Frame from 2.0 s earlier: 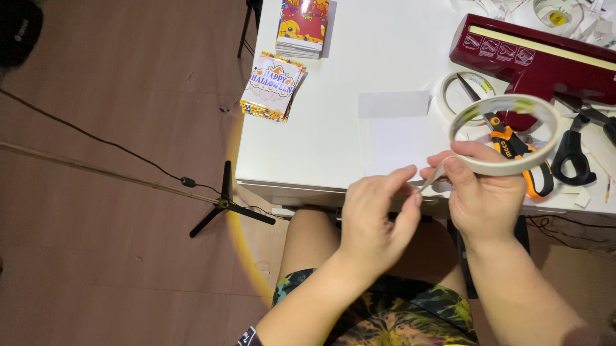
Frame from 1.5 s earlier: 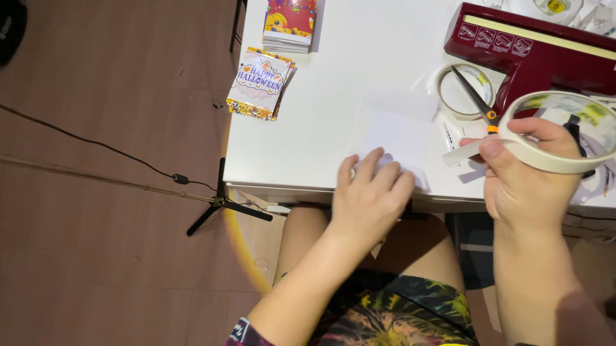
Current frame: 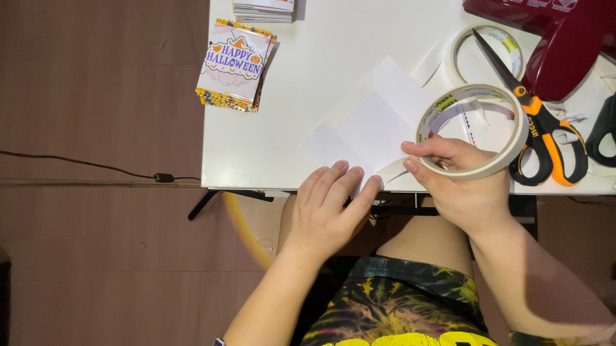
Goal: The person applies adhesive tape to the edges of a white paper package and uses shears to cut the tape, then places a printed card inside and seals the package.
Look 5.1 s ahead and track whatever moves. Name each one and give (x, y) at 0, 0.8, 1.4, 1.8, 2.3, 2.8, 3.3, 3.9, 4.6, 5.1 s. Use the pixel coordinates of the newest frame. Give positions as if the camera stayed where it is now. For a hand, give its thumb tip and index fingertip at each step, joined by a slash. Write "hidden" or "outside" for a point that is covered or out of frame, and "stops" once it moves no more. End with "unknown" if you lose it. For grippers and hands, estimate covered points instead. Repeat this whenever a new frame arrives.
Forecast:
wide white tape roll: (472, 132) (473, 131) (474, 96) (466, 96) (460, 96) (448, 98) (450, 97) (450, 113) (458, 100) (441, 103)
left hand: (365, 186)/(375, 181) (369, 190)/(382, 178) (368, 189)/(382, 178) (370, 189)/(381, 178) (370, 188)/(382, 178) (424, 213)/(388, 173) (443, 197)/(410, 147) (389, 201)/(352, 164) (435, 190)/(401, 147) (413, 181)/(405, 153)
right hand: (409, 160)/(410, 146) (410, 158)/(411, 145) (423, 140)/(428, 124) (420, 136)/(423, 125) (418, 135)/(420, 123) (416, 140)/(416, 124) (418, 137)/(415, 122) (408, 151)/(410, 133) (419, 135)/(420, 123) (403, 142)/(420, 131)

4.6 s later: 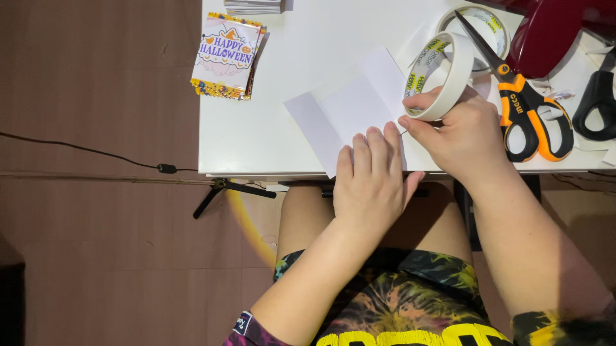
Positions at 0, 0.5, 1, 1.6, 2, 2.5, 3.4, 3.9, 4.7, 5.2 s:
wide white tape roll: (438, 77) (421, 80) (364, 107) (357, 113) (348, 119) (341, 125) (339, 128) (341, 125) (336, 129) (337, 131)
white paper wrapper with printed side: (348, 113) (348, 110) (362, 108) (356, 113) (348, 114) (350, 115) (347, 118) (348, 116) (347, 114) (352, 117)
orange and black scissors: (515, 92) (515, 92) (515, 92) (519, 161) (453, 201) (533, 156) (557, 120) (446, 228) (446, 205) (454, 207)
left hand: (422, 169)/(388, 127) (401, 159)/(392, 133) (391, 171)/(379, 161) (344, 150)/(365, 140) (341, 152)/(361, 142) (341, 156)/(358, 145) (367, 153)/(354, 149) (346, 155)/(358, 146) (344, 156)/(356, 150) (342, 161)/(354, 152)
right hand: (407, 117)/(406, 104) (390, 123)/(406, 112) (528, 137)/(536, 107) (505, 216)/(520, 161) (476, 230)/(455, 200) (559, 199)/(528, 196) (584, 167)/(514, 138) (481, 256)/(418, 243) (492, 219)/(424, 224) (493, 227)/(429, 226)

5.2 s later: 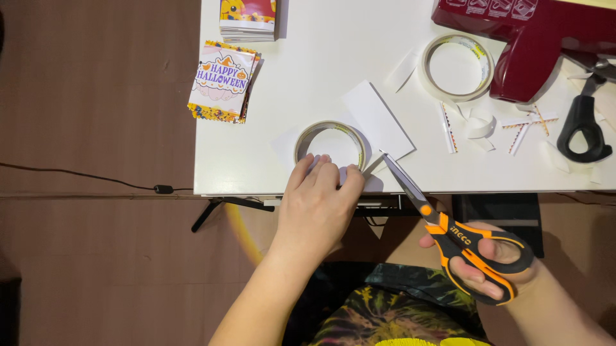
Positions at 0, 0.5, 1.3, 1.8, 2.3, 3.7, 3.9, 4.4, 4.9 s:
wide white tape roll: (330, 153) (334, 139) (409, 124) (504, 63) stops
white paper wrapper with printed side: (345, 138) (368, 126) (379, 141) (386, 133) (364, 133) (364, 138) (367, 136) stops
orange and black scissors: (443, 229) (533, 161) (498, 129) stops
left hand: (336, 181)/(347, 172) (345, 173)/(350, 164) (405, 166)/(409, 164) (385, 192)/(403, 186) (371, 191)/(380, 184) (346, 169)/(344, 158) (367, 196)/(365, 178) (341, 189)/(345, 168) (339, 169)/(330, 126)
right hand: (484, 246)/(423, 243) (548, 197)/(540, 144) (432, 164)/(436, 146) (485, 105)/(485, 92) (397, 167)/(391, 147) (402, 162)/(382, 159) (395, 167)/(373, 170) (389, 181)/(382, 175) (392, 157)/(392, 129)

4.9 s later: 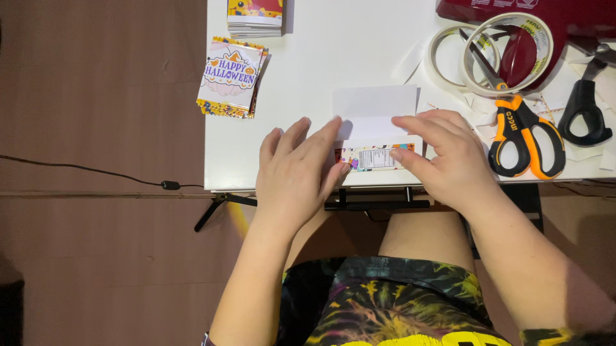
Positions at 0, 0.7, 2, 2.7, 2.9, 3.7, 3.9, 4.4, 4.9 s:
narrow white tape roll: (461, 57) (461, 57) (461, 57) (461, 57) (461, 57) (461, 57) (461, 57) (457, 54) (461, 31)
white paper wrapper with printed side: (376, 129) (375, 129) (376, 129) (376, 130) (377, 130) (370, 129) (360, 131) (348, 136) (346, 135)
left hand: (345, 162)/(335, 120) (344, 159)/(343, 133) (340, 194)/(342, 167) (344, 182)/(337, 175) (344, 184)/(335, 177) (347, 189)/(342, 183) (358, 194)/(359, 190) (363, 202)/(372, 192) (368, 198)/(377, 188)
right hand: (396, 150)/(397, 122) (399, 146)/(390, 140) (372, 181)/(358, 166) (370, 188)/(360, 168) (398, 188)/(390, 169) (413, 184)/(417, 165) (442, 155)/(444, 140) (443, 81)/(449, 79) (487, 24)/(485, 18)

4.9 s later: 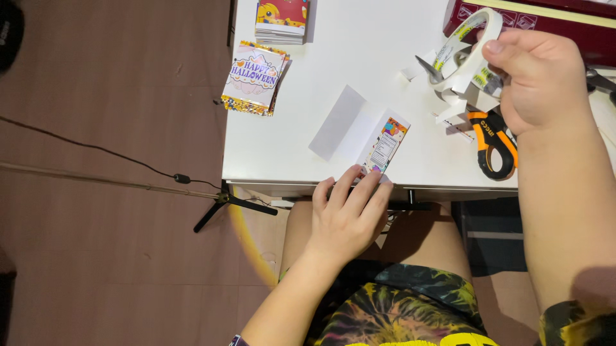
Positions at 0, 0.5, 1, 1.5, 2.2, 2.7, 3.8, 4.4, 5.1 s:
narrow white tape roll: (466, 50) (463, 51) (480, 53) (424, 32) (565, 111) (493, 145) (384, 119) stops
orange and black scissors: (484, 123) (484, 123) (484, 123) (502, 126) (490, 96) stops
left hand: (377, 192)/(386, 183) (443, 169)/(450, 148) (455, 124)/(468, 89) (488, 147)/(497, 132) (466, 127)/(473, 99) (418, 198)/(415, 191) (357, 198)/(363, 181) stops
right hand: (489, 45)/(487, 40) (490, 43)/(489, 51) (510, 48)/(507, 56) (437, 33)/(437, 40) (525, 146)/(543, 131) (440, 169)/(450, 159) (361, 162)/(362, 154) stops

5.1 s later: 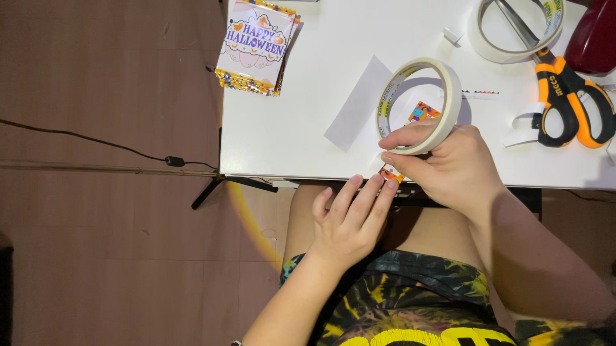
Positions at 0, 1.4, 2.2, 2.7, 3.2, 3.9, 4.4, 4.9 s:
narrow white tape roll: (419, 106) (546, 90) (425, 92) (420, 96) (419, 98) (480, 47) (481, 46) (474, 48)
white paper wrapper with printed side: (381, 117) (406, 125) (415, 147) (411, 151) (411, 151) (430, 146) (425, 145) (422, 145)
left hand: (383, 200)/(391, 181) (373, 165)/(365, 143) (359, 180)/(374, 163) (361, 180)/(374, 164) (357, 177)/(369, 158) (365, 187)/(369, 157) (361, 183)/(369, 158) (362, 182)/(369, 158)
right hand: (389, 153)/(387, 145) (483, 126)/(501, 110) (386, 141)/(387, 131) (381, 144)/(383, 137) (384, 142)/(381, 138) (430, 100)/(433, 84) (424, 90)/(429, 77) (419, 90)/(423, 78)

